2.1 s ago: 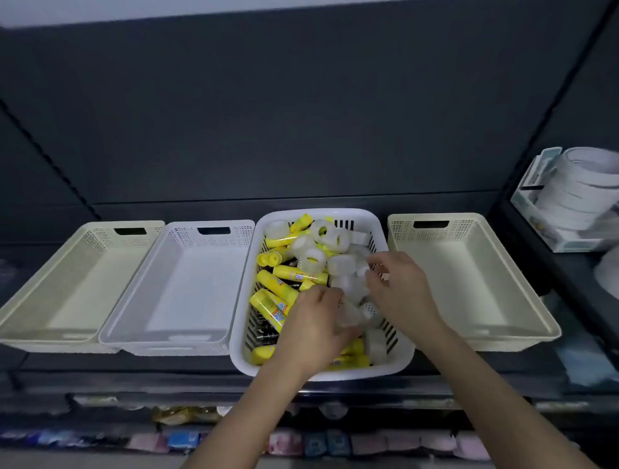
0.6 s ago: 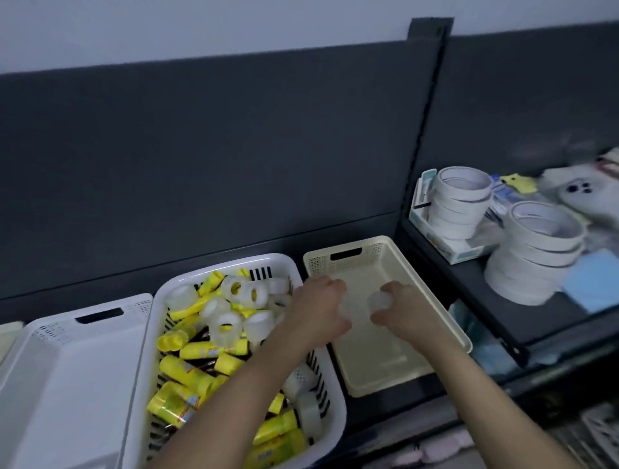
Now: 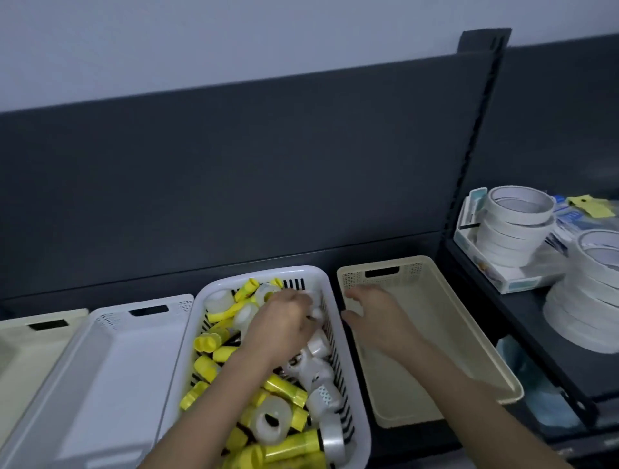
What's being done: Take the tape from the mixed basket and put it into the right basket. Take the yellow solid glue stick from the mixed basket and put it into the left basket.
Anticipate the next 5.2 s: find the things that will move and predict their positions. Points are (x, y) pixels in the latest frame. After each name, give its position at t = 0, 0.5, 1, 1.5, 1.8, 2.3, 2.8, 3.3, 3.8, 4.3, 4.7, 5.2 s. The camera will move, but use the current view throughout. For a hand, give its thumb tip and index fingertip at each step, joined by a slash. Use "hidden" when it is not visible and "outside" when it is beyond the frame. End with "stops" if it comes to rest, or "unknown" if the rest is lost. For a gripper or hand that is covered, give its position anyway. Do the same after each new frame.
clear tape rolls: (263, 311) (259, 323) (272, 301) (266, 301) (272, 301) (383, 325) (371, 327) stops
clear tape rolls: (286, 309) (286, 312) (285, 305) (285, 308) (315, 297) (413, 318) (400, 320) stops
yellow glue sticks: hidden hidden hidden hidden hidden (212, 340) (212, 340) (211, 342) (211, 343) (213, 337) (213, 337) (191, 336)
yellow glue sticks: hidden hidden hidden hidden hidden (274, 329) (274, 329) (274, 329) (258, 338) (258, 325) (264, 311) (265, 301)
left hand: (312, 317)/(304, 310) (264, 330)/(264, 298) (266, 322)/(280, 281) (267, 314)/(271, 276) (273, 313)/(273, 281) (387, 338)/(388, 309) (372, 321)/(364, 290) (252, 347)/(246, 328) (223, 346)/(225, 322) (230, 339)/(231, 322) (232, 342)/(230, 317) (247, 359)/(247, 330)
right hand: (343, 305)/(342, 287) (298, 328)/(291, 312) (289, 307)/(289, 296) (278, 313)/(288, 304) (304, 293)/(313, 284) (408, 325)/(414, 316) (405, 292)/(404, 282) (288, 329)/(286, 316) (273, 360)/(269, 333) (270, 363)/(258, 322) (271, 340)/(261, 307) (271, 327)/(268, 310)

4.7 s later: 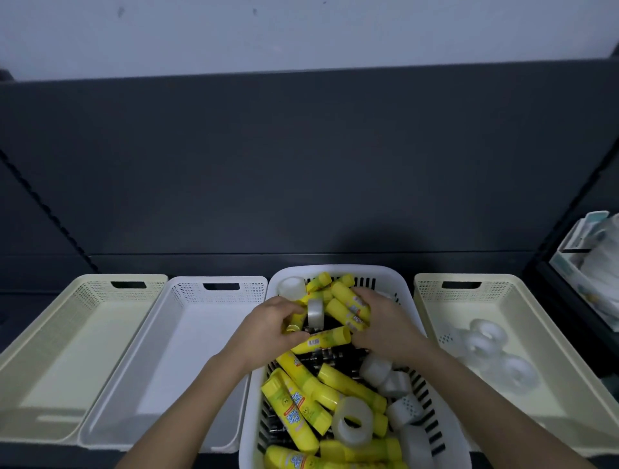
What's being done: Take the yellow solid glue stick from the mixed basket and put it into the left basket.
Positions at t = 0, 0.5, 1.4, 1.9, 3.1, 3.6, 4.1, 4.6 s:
yellow glue sticks: (295, 324) (279, 319) (248, 309) (186, 331) (184, 353) stops
yellow glue sticks: (347, 307) (349, 296) (314, 287) (217, 316) (215, 343) stops
bunch of yellow glue sticks: (298, 402) (298, 402) (298, 402) hidden (303, 426) (321, 351) (314, 331) (326, 329)
clear tape rolls: (353, 422) (353, 422) (353, 422) (353, 422) (353, 422) (353, 422) (347, 419) (335, 419)
left hand: (309, 332)/(306, 307) (321, 351)/(319, 322) (241, 323)/(235, 315) (178, 336)/(171, 334) (286, 426)/(331, 374) (306, 364)/(313, 339) (311, 349)/(312, 326) (324, 345)/(322, 328)
right hand: (351, 337)/(342, 302) (350, 324)/(349, 306) (305, 321)/(306, 296) (216, 326)/(213, 318) (347, 326)/(342, 318) (352, 338)/(345, 325) (352, 433)/(350, 384) (345, 435)/(355, 395)

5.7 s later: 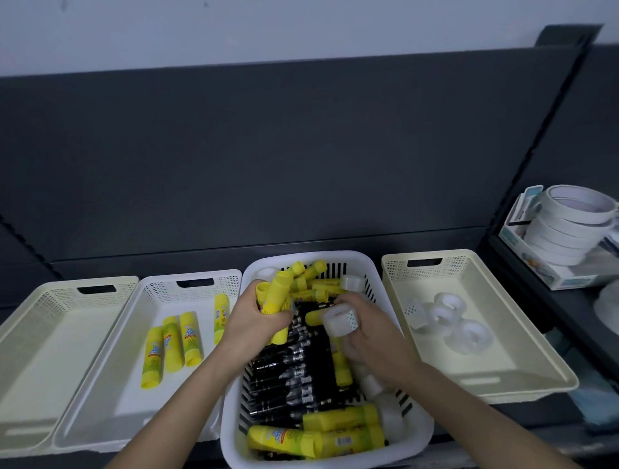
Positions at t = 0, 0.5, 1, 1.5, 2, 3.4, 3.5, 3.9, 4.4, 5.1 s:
bunch of yellow glue sticks: (275, 298) (316, 289) (307, 290) (238, 287) (187, 335) (169, 338) stops
clear tape rolls: (340, 320) (435, 274) (418, 282) stops
clear tape rolls: (266, 276) (266, 276) (266, 276) (266, 276) (266, 276) (285, 291) (282, 293) (279, 302) (279, 293) (445, 310)
pair of yellow glue sticks: (334, 348) (334, 348) (334, 348) (334, 348) (334, 348) (331, 336) (332, 338) (329, 364) (351, 300) (476, 265)
left hand: (292, 312)/(280, 298) (342, 300)/(334, 285) (333, 299)/(325, 283) (243, 303)/(227, 289) (194, 339)/(170, 333) (287, 305)/(281, 298) (287, 308)/(279, 300) (284, 318)/(277, 308) (287, 307)/(277, 302) (445, 318)/(439, 297)
right hand: (345, 332)/(331, 302) (430, 267)/(428, 278) (408, 290)/(407, 267) (284, 297)/(286, 281) (255, 305)/(258, 297) (328, 323)/(331, 315) (343, 329)/(339, 327) (351, 349)/(333, 342) (343, 305)/(349, 307) (456, 273)/(458, 274)

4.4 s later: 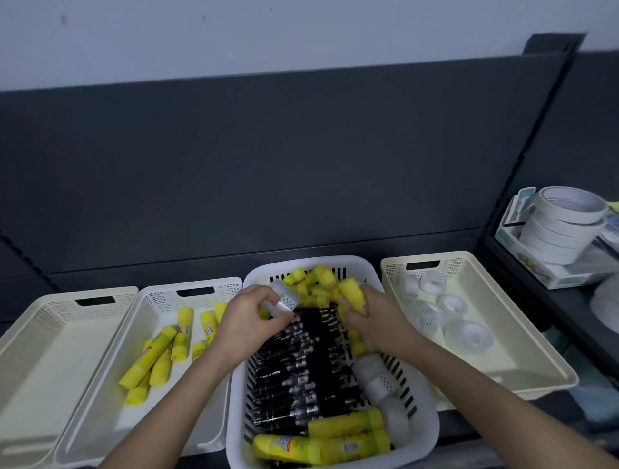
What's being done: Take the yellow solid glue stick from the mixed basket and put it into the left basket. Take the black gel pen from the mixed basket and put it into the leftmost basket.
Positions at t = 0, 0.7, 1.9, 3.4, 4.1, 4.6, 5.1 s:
clear tape rolls: (281, 299) (446, 312) (432, 321) hidden hidden hidden hidden
pair of yellow glue sticks: (353, 305) (472, 267) (366, 292) (193, 312) (179, 325) (187, 335) (206, 327)
bunch of black gel pens: (288, 360) (288, 360) (306, 345) (61, 328) (62, 360) (72, 369) (72, 369)
left hand: (290, 313)/(279, 309) (446, 320)/(440, 299) (311, 388)/(313, 335) (88, 313)/(66, 322) (90, 344)/(72, 344) (108, 330)/(104, 299) (210, 310)/(209, 281)
right hand: (345, 310)/(351, 312) (455, 275)/(458, 276) (351, 304)/(355, 304) (176, 324)/(174, 319) (163, 331)/(164, 334) (180, 326)/(194, 306) (266, 312)/(273, 296)

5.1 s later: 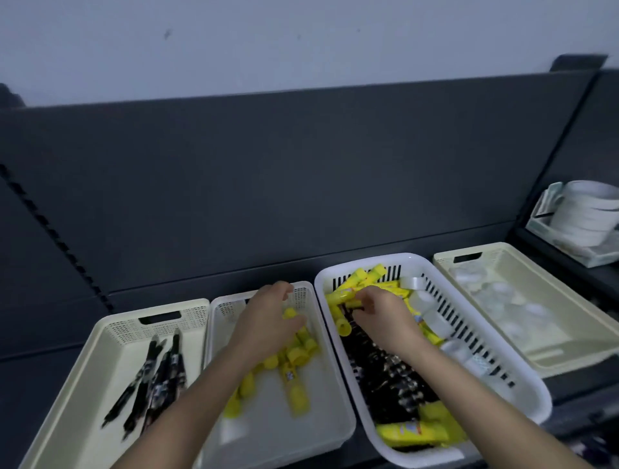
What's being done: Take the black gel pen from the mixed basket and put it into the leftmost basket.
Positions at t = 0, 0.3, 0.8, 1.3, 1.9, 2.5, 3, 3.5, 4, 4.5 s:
bunch of yellow glue sticks: (356, 284) (356, 284) (367, 282) (371, 267) (322, 266) (295, 291) (287, 311) (278, 324) (258, 346) (258, 346)
bunch of black gel pens: (377, 330) (377, 330) (377, 330) (377, 330) (366, 338) (365, 327) (373, 282) (361, 284) (274, 307) (170, 372)
left hand: (303, 312)/(294, 284) (365, 301)/(355, 279) (360, 301)/(347, 279) (377, 280)/(359, 268) (327, 287)/(317, 271) (303, 308)/(290, 297) (304, 322)/(284, 310) (293, 329)/(267, 311) (200, 358)/(182, 334) (121, 392)/(107, 365)
right hand: (356, 309)/(355, 294) (404, 296)/(400, 283) (414, 285)/(407, 281) (413, 284)/(404, 276) (381, 344)/(357, 314) (386, 316)/(370, 316) (374, 300)/(376, 293) (354, 305)/(349, 295) (260, 324)/(261, 318) (143, 385)/(148, 366)

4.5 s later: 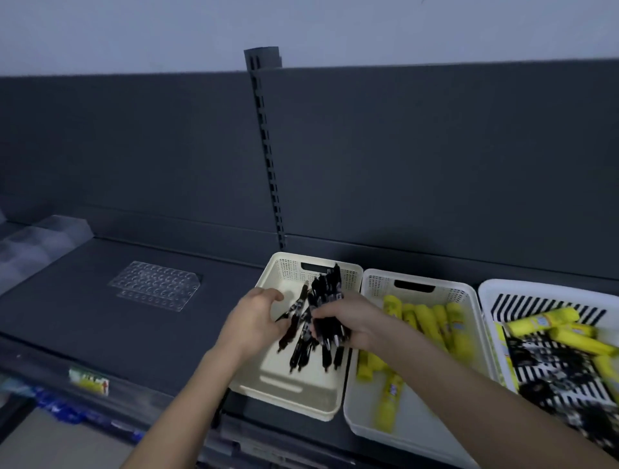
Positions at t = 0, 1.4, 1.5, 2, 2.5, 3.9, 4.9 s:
clear tape rolls: hidden hidden outside outside outside (554, 304) outside
bunch of black gel pens: hidden (559, 422) (559, 422) (559, 422) (559, 422) (542, 394) outside
left hand: (290, 316)/(282, 290) (567, 360)/(558, 333) (603, 372)/(590, 342) outside outside (543, 330)/(551, 321) outside
right hand: (310, 319)/(313, 305) outside/(614, 334) outside outside outside (561, 397)/(545, 374) outside

